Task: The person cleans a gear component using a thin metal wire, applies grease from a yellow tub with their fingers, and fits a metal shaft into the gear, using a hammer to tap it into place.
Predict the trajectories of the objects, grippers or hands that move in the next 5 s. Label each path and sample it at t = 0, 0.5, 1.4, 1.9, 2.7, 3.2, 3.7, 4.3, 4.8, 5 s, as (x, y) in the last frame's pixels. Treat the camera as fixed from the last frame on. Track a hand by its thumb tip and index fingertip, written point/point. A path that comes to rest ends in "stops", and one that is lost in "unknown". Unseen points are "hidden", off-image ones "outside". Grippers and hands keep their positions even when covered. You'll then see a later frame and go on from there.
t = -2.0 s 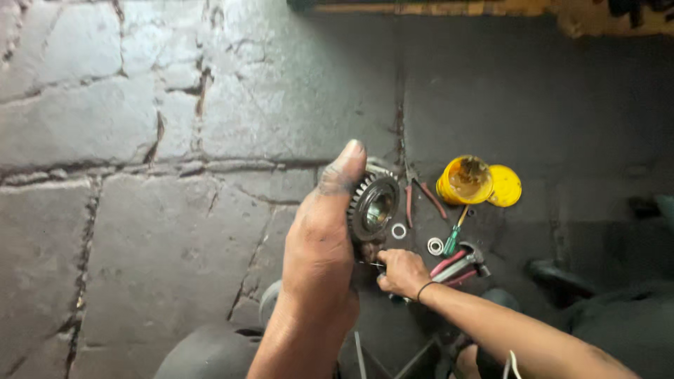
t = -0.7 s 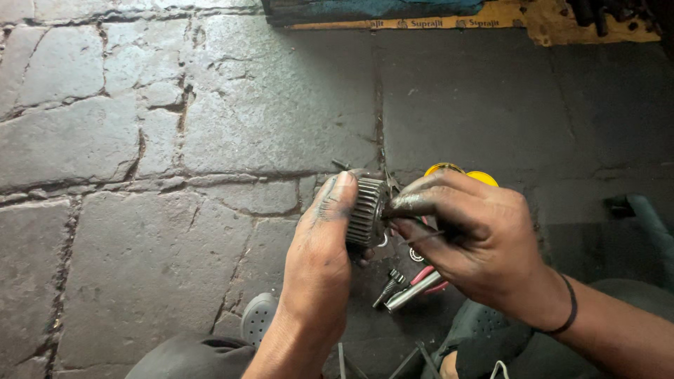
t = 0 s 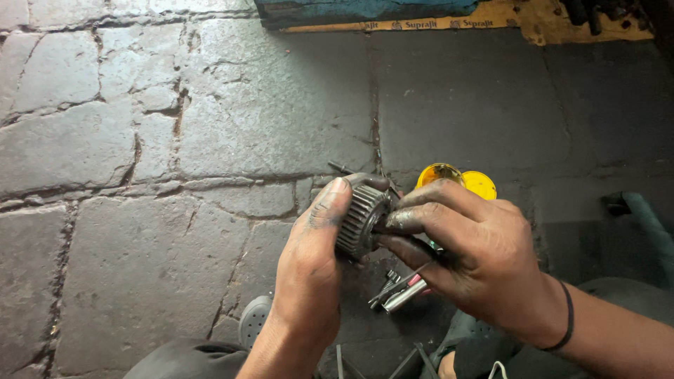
metal gear: (363, 221) (362, 221) (360, 226) (361, 228) (358, 225) (348, 210) (362, 197) (361, 205) stops
thin metal wire: (405, 280) (423, 312) (418, 316) (414, 282) (418, 302) (442, 247) (468, 186) (492, 203) (491, 236) (491, 250)
left hand: (334, 186)/(382, 194) (338, 187)/(382, 196) (331, 183)/(368, 210) (338, 189)/(370, 214) (327, 186)/(366, 211) (335, 184)/(354, 181) (375, 229)/(360, 157) (342, 211)/(354, 153) (334, 211)/(353, 150) (327, 208)/(350, 150)
right hand: (385, 246)/(394, 220) (396, 251)/(390, 232) (404, 252)/(394, 229) (396, 261)/(380, 238) (404, 258)/(374, 236) (382, 278)/(348, 228) (460, 213)/(376, 208) (437, 257)/(376, 212) (401, 273)/(380, 213) (409, 261)/(383, 208)

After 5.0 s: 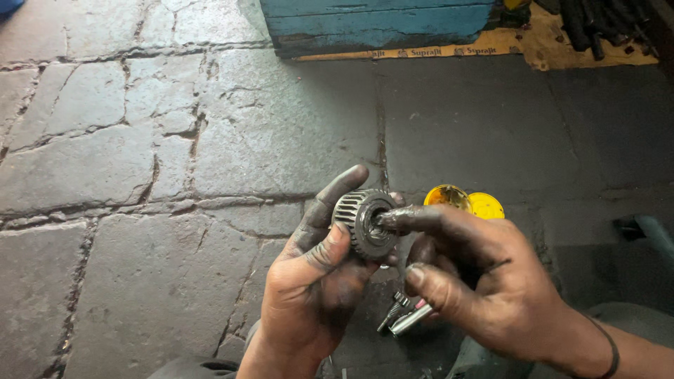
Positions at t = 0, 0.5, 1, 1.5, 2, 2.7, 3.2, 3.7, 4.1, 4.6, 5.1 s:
metal gear: (365, 223) (354, 226) (346, 229) (332, 221) (332, 225) (337, 228) (343, 225) (339, 225) (343, 231) (342, 236) (324, 239)
thin metal wire: (493, 267) (508, 202) (497, 197) hidden hidden hidden hidden (481, 209) (429, 273) (384, 330) hidden
left hand: (338, 226)/(359, 172) (311, 204)/(368, 191) (307, 204)/(351, 197) (295, 214)/(333, 183) (296, 217)/(335, 187) (299, 224)/(336, 191) (301, 217)/(339, 190) (302, 206)/(323, 192) (297, 225)/(319, 205) (299, 235)/(320, 211) (278, 237)/(301, 211)
right hand: (415, 277)/(391, 227) (434, 226)/(428, 230) (422, 237)/(408, 230) (444, 214)/(415, 208) (480, 220)/(469, 207) (475, 234)/(466, 224) (435, 149)/(410, 131) (443, 260)/(375, 230) (398, 322)/(354, 251) (401, 334)/(363, 254) (406, 289)/(400, 257)

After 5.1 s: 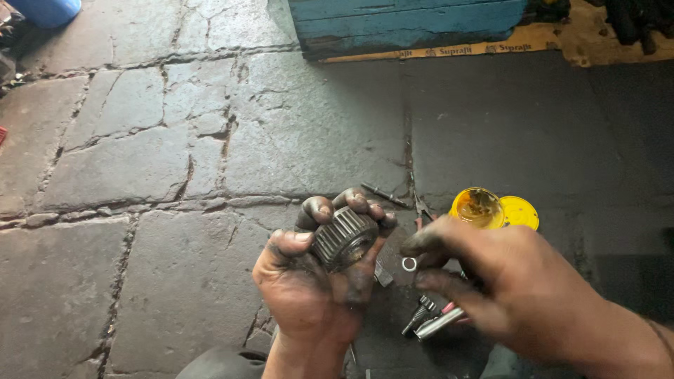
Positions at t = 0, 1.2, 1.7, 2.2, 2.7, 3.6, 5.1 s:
thin metal wire: hidden hidden hidden (473, 185) (491, 199) (405, 306) hidden
left hand: (301, 236)/(323, 212) (301, 236)/(323, 207) (296, 239)/(320, 210) (296, 235)/(314, 205) (290, 207)/(317, 199) (303, 207)/(333, 201) (303, 205)/(330, 199)
right hand: (424, 291)/(418, 259) (478, 212)/(476, 206) (474, 198)/(476, 196) (463, 176)/(457, 158) (479, 260)/(419, 239) (410, 298)/(380, 245) (411, 320)/(363, 249)

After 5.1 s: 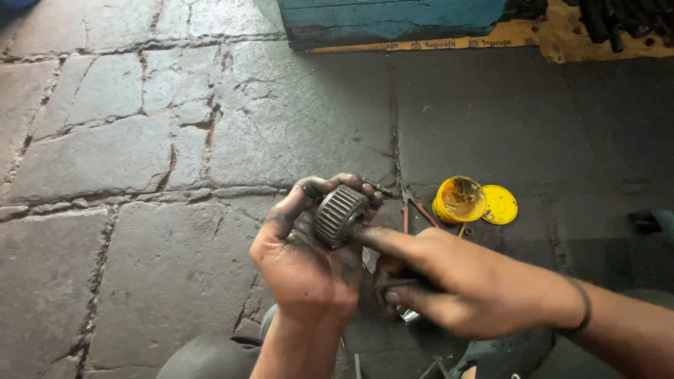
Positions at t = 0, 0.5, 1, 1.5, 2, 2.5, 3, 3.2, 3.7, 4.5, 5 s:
metal gear: (341, 217) (327, 215) (317, 219) (331, 227) (337, 230) (343, 228) (344, 226) (342, 226) (349, 224) (354, 225) (348, 225)
thin metal wire: hidden (486, 171) (452, 175) (451, 173) (454, 175) (462, 177) (431, 196) (424, 194) (432, 194) (420, 249) (411, 289)
left hand: (289, 190)/(316, 182) (275, 195)/(299, 181) (282, 202)/(325, 182) (300, 203)/(325, 194) (311, 199)/(342, 183) (320, 198)/(344, 183) (321, 197)/(344, 181) (319, 197)/(342, 184) (320, 194)/(346, 183) (324, 203)/(351, 183) (317, 202)/(343, 184)
right hand: (396, 299)/(349, 233) (448, 227)/(409, 197) (418, 212)/(406, 216) (420, 220)/(403, 220) (418, 231)/(401, 220) (417, 228)/(404, 223) (378, 234)/(372, 227) (389, 229)/(379, 231) (381, 228)/(375, 223) (378, 243)/(384, 226) (385, 254)/(375, 226)

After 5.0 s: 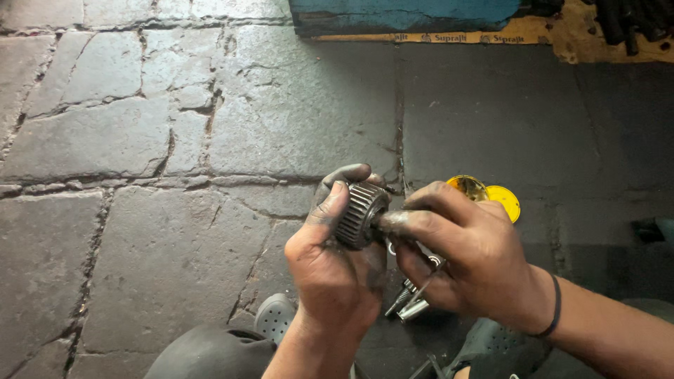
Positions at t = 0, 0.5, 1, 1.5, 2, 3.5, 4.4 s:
metal gear: (361, 215) (359, 216) (360, 215) (360, 215) (360, 215) (353, 213) (342, 207)
thin metal wire: (425, 284) (419, 281) (414, 281) (411, 280) (413, 277) (410, 278) hidden
left hand: (329, 189)/(357, 171) (324, 190)/(352, 170) (328, 189)/(356, 170) (328, 189)/(356, 170) (329, 189)/(357, 171) (324, 188)/(349, 168) (309, 182)/(336, 162)
right hand: (398, 246)/(391, 218) (393, 244)/(383, 218) (390, 243)/(383, 223) (391, 243)/(379, 224) (395, 244)/(381, 221) (404, 252)/(371, 220) (405, 267)/(370, 209)

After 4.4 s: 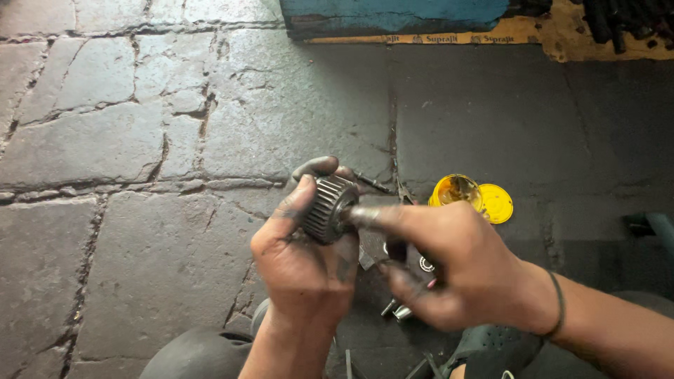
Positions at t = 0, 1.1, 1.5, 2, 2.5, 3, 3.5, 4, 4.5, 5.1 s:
metal gear: (331, 210) (352, 208) (354, 217) (340, 201) (342, 186) (344, 216) (345, 218) (341, 216) (325, 214) (323, 216)
thin metal wire: hidden (434, 242) (418, 268) (443, 216) (505, 165) (413, 291) (405, 245) (419, 238) hidden hidden
left hand: (297, 185)/(323, 165) (322, 171)/(361, 173) (323, 171)/(359, 198) (352, 180)/(356, 167) (321, 174)/(333, 139) (299, 177)/(355, 207) (303, 177)/(354, 204) (299, 174)/(351, 211) (283, 179)/(344, 198) (285, 181)/(341, 202)
right hand: (394, 268)/(358, 211) (389, 287)/(346, 217) (405, 256)/(373, 224) (397, 243)/(339, 218) (483, 160)/(413, 187) (392, 280)/(355, 209) (398, 270)/(360, 185) (410, 259)/(381, 206) (452, 220)/(462, 198) (453, 225)/(457, 221)

